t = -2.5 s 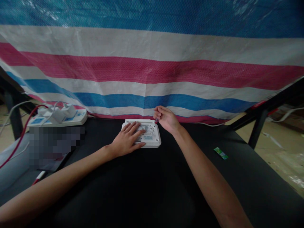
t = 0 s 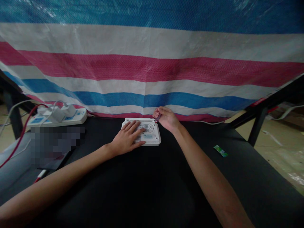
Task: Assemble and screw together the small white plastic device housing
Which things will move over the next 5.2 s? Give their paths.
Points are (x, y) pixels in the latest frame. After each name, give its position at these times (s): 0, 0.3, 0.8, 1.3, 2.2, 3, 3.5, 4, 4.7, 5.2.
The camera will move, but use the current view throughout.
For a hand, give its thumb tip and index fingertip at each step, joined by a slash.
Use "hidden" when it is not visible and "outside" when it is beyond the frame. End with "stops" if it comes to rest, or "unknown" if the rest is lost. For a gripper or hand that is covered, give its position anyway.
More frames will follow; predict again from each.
right hand: (158, 108)/(159, 113) (162, 108)/(162, 113) (158, 105)/(158, 110) (158, 107)/(158, 110) (158, 109)/(161, 110) (160, 106)/(158, 111) (159, 107)/(157, 110) (156, 110)/(156, 115) (154, 114)/(150, 111) (156, 118)/(152, 113)

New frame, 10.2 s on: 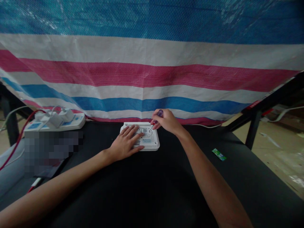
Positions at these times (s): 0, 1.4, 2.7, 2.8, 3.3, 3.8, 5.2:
small purple-handled screwdriver: (158, 118) (160, 118) (155, 120) (154, 120) (152, 122) (150, 122) (149, 125)
left hand: (142, 148)/(144, 134) (142, 148)/(144, 134) (142, 145)/(143, 132) (142, 141)/(143, 131) (142, 141)/(143, 135) (142, 140)/(143, 137) (142, 141)/(140, 142)
right hand: (152, 117)/(152, 119) (156, 119)/(155, 119) (150, 119)/(151, 121) (149, 120)/(150, 121) (148, 119)/(148, 121) (146, 121)/(147, 122) (144, 124)/(144, 124)

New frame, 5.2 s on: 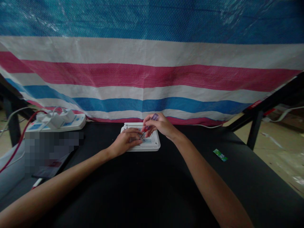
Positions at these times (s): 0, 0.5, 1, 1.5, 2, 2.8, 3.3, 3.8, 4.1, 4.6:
small purple-handled screwdriver: (149, 125) (149, 125) (150, 126) (149, 125) (150, 125) (150, 124) (150, 123) (153, 124) (161, 124) (162, 129)
left hand: (143, 141)/(141, 143) (143, 142)/(141, 143) (143, 142)/(141, 144) (143, 142)/(141, 142) (142, 142)/(141, 141) (140, 137)/(142, 138) (140, 137)/(141, 138) (140, 137)/(143, 132) (144, 145)/(145, 136) (143, 148)/(146, 137)
right hand: (144, 124)/(145, 124) (145, 124)/(145, 124) (146, 124)/(145, 124) (146, 124)/(145, 124) (148, 123)/(147, 122) (147, 121)/(147, 122) (145, 121)/(146, 122) (150, 119)/(151, 119) (156, 124)/(156, 124) (155, 128)/(156, 129)

